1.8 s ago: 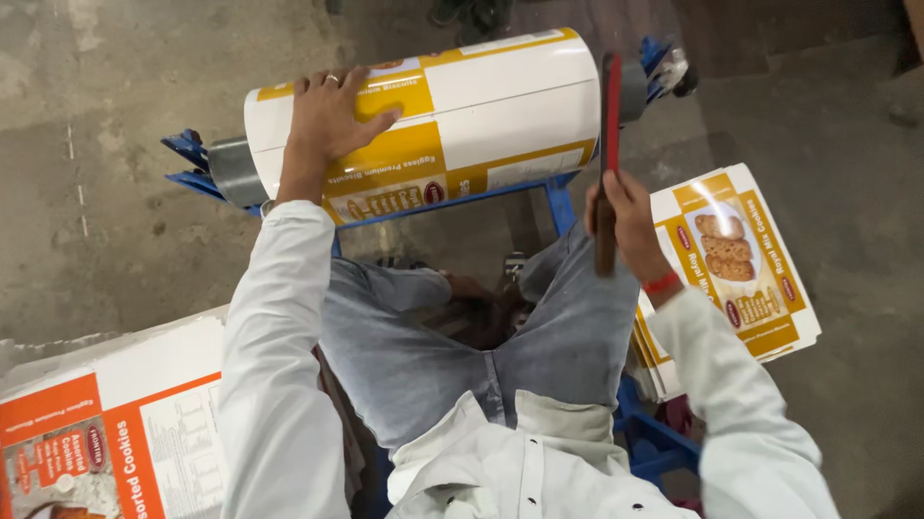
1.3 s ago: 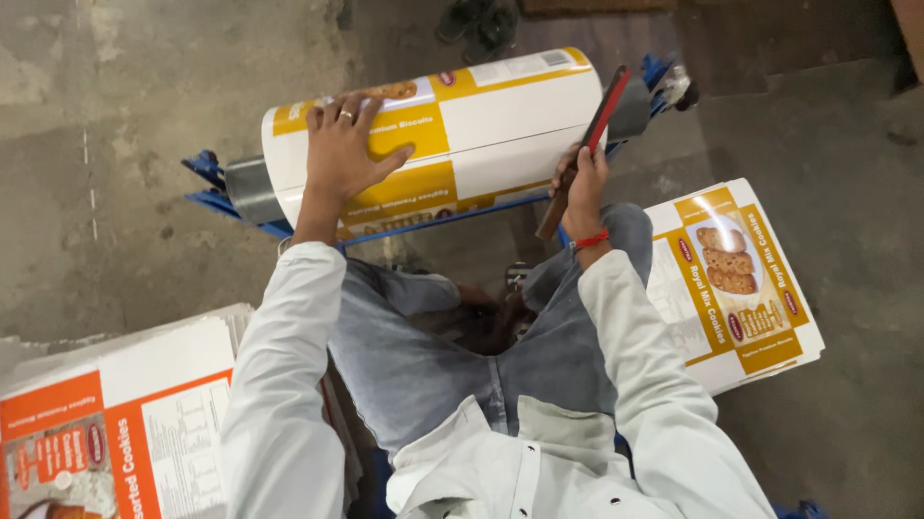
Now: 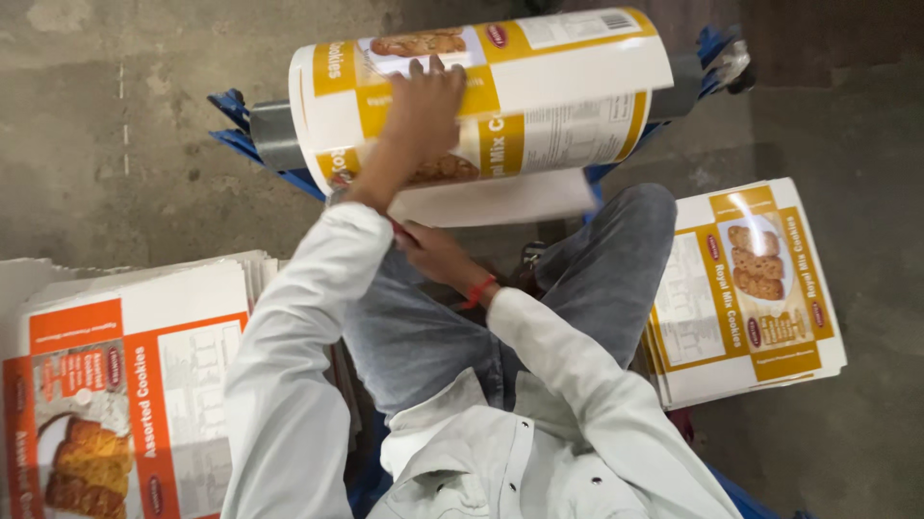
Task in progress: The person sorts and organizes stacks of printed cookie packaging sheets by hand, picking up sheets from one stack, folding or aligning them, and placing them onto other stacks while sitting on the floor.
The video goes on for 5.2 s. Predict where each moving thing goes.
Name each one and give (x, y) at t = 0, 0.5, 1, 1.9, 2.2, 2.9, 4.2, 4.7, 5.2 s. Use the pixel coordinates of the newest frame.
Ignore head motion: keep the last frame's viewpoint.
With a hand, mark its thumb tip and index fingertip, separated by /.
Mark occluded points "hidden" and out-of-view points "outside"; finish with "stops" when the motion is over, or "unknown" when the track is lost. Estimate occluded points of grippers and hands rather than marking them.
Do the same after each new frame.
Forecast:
red-bladed knife with wooden handle: (401, 235) (589, 203) (628, 145) (619, 146) (626, 134) (621, 139) (589, 143) (513, 209) (629, 144)
bunch of yellow cookie packaging sheets: (484, 61) (439, 52) (455, 41) (449, 44) (453, 57) (454, 62) (444, 38) (464, 88) (448, 70)
left hand: (448, 124)/(447, 74) (408, 66)/(394, 48) (456, 107)/(419, 51) (395, 56)/(402, 41) (408, 122)/(406, 68) (412, 117)/(406, 64) (409, 77)/(393, 34) (411, 137)/(410, 102) (405, 109)/(390, 60)
right hand: (396, 238)/(396, 238) (588, 198)/(577, 212) (629, 133)/(615, 142) (615, 136)/(606, 148) (623, 119)/(611, 129) (621, 124)/(609, 134) (589, 130)/(578, 141) (510, 174)/(505, 193) (630, 133)/(619, 141)

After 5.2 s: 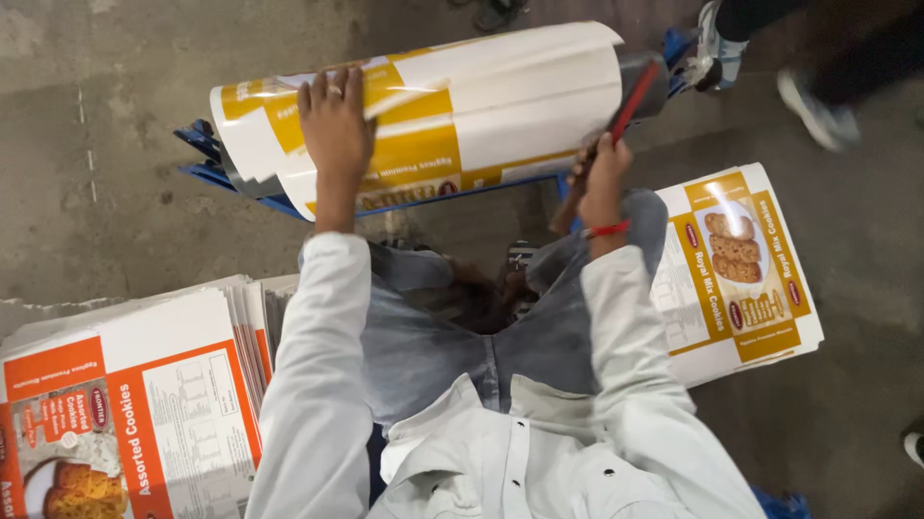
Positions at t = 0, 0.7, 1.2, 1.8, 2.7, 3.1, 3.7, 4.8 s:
red-bladed knife with wooden handle: (605, 147) (606, 137) (510, 163) (465, 207) (496, 194) (585, 155) (612, 123) (535, 186)
roll of yellow cookie packaging: (450, 133) (451, 132) (453, 119) (447, 140) (457, 137) (459, 151) (456, 126) (466, 160)
bunch of yellow cookie packaging sheets: (416, 75) (412, 69) (411, 43) (406, 92) (407, 73) (413, 95) (398, 60) (422, 89)
left hand: (372, 116)/(354, 66) (360, 110)/(345, 63) (347, 94)/(335, 52) (357, 153)/(340, 104) (350, 136)/(325, 83) (363, 147)/(345, 104) (348, 96)/(332, 69) (373, 131)/(351, 108)
right hand: (606, 135)/(595, 144) (612, 120)/(601, 132) (514, 151)/(510, 160) (457, 182)/(459, 201) (491, 174)/(493, 194) (599, 151)/(591, 137) (616, 107)/(608, 121) (538, 156)/(534, 167)

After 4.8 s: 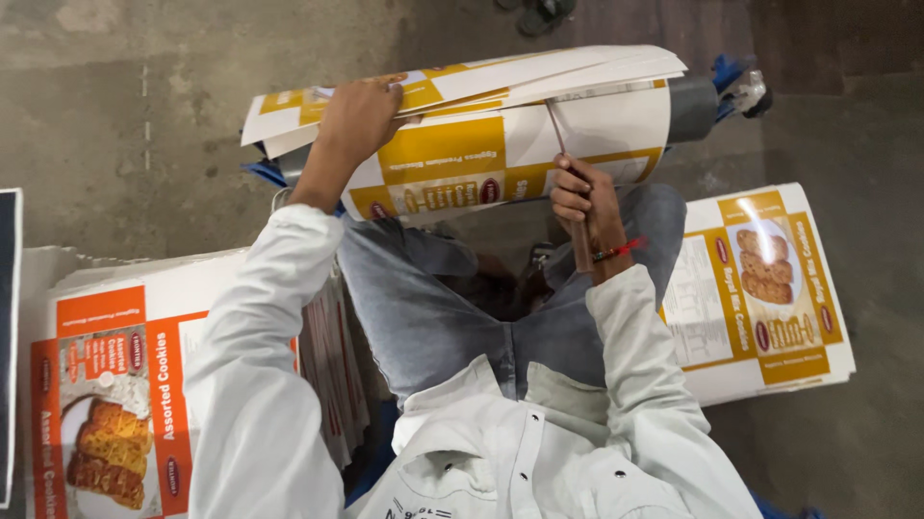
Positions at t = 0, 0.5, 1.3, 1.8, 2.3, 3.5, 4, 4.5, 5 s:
red-bladed knife with wooden handle: (569, 180) (491, 183) (555, 341) stops
roll of yellow cookie packaging: (498, 156) (508, 151) (571, 84) stops
bunch of yellow cookie packaging sheets: (462, 84) (474, 86) (465, 83) (465, 163) (517, 183) (498, 144) (404, 187) (394, 189) (416, 153)
left hand: (411, 121)/(392, 97) (411, 118)/(395, 104) (400, 130)/(405, 104) (434, 290)/(440, 253) (319, 249)/(281, 244) (294, 253)/(368, 181) (297, 280)/(284, 262) (304, 287)/(307, 280) (237, 192)/(248, 198)
right hand: (571, 154)/(566, 165) (491, 169)/(488, 183) (622, 272)/(608, 282) (645, 141)/(639, 147) (668, 235)/(662, 227) (606, 198)/(610, 169) (457, 379)/(443, 400) (571, 190)/(595, 159) (580, 131)/(584, 114)

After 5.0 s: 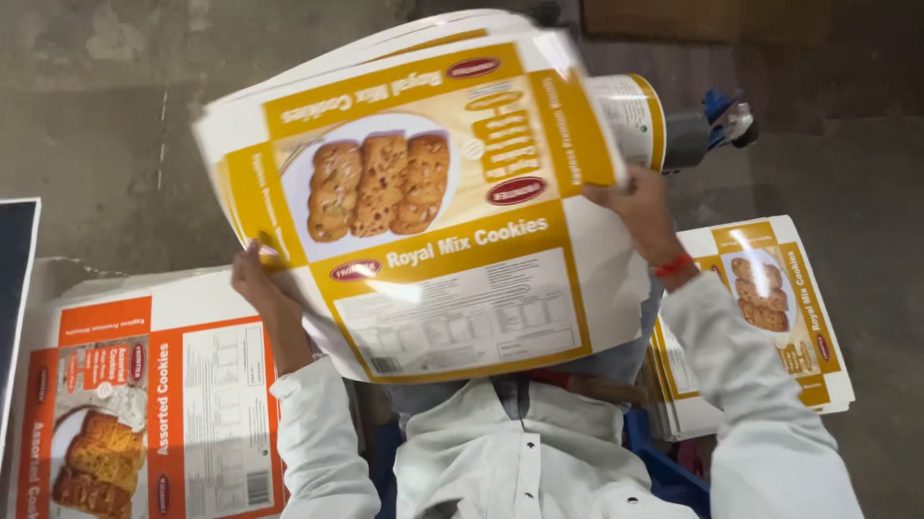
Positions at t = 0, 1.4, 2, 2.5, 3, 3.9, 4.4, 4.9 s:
bunch of yellow cookie packaging sheets: (430, 209) (507, 136) (521, 182) (508, 186) (528, 163) (633, 158) (535, 135) (526, 153)
left hand: (253, 242)/(263, 248) (494, 267)/(504, 240) (518, 276)/(522, 271) (515, 317)/(517, 317) (502, 277)/(501, 276) (509, 86)/(485, 61) (308, 167)/(300, 146) (336, 179)/(315, 145)
right hand: (589, 192)/(592, 176) (711, 117)/(709, 63) (511, 236)/(483, 209) (509, 153)/(484, 128) (559, 65)/(561, 59) (710, 210)/(712, 209) (744, 184)/(771, 165) (718, 199)/(757, 164)

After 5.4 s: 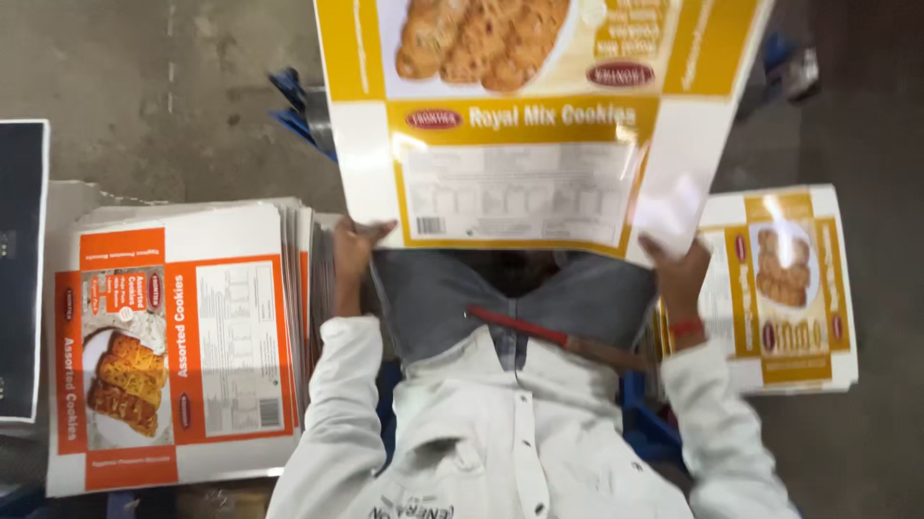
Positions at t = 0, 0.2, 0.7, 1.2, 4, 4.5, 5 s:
red-bladed knife with wooden handle: (557, 337) (557, 337) (557, 337) (557, 337) (661, 151) (407, 202) (632, 177)
roll of yellow cookie packaging: (410, 91) (410, 91) (410, 91) (410, 91) hidden (520, 120) (497, 106)
bunch of yellow cookie packaging sheets: (534, 87) (552, 63) (848, 189) outside (744, 277) stops
bunch of yellow cookie packaging sheets: hidden hidden hidden hidden hidden (511, 70) (409, 20)
left hand: (392, 223)/(378, 217) (388, 217)/(372, 201) (656, 225)/(651, 203) (842, 217)/(848, 196) unknown
right hand: (645, 239)/(668, 221) (656, 222)/(675, 202) (775, 343)/(795, 347) (783, 405)/(801, 414) (685, 118)/(670, 125) (396, 195)/(389, 205) (628, 165)/(628, 169)

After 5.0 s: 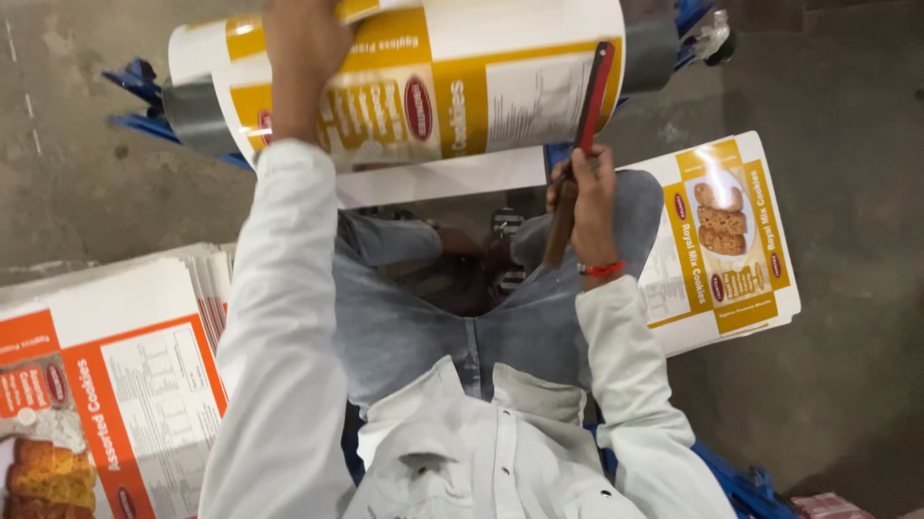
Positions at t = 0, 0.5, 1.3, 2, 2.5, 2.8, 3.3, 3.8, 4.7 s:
red-bladed knife with wooden handle: (579, 159) (469, 194) (506, 142) (477, 188) (557, 154) (504, 139) (519, 160) (614, 104) (462, 186)
roll of yellow cookie packaging: (426, 89) (431, 100) (433, 85) (444, 102) (447, 104) (429, 85) (443, 94) (434, 101) (446, 101)
bunch of yellow cookie packaging sheets: (325, 22) (401, 63) (278, 28) (407, 52) (410, 41) (341, 14) (403, 40) (387, 33) (395, 43)
left hand: (361, 19)/outside (393, 127)/(380, 60) (327, 22)/(319, 2) (356, 97)/(357, 37) (381, 99)/(375, 34) (342, 33)/outside (381, 114)/(370, 48) (353, 68)/(341, 16) (363, 83)/(352, 23)
right hand: (578, 153)/(578, 156) (461, 163)/(462, 161) (497, 142)/(508, 136) (467, 162)/(466, 159) (564, 112)/(565, 109) (499, 130)/(502, 129) (526, 113)/(540, 101) (612, 88)/(613, 91) (457, 168)/(467, 150)

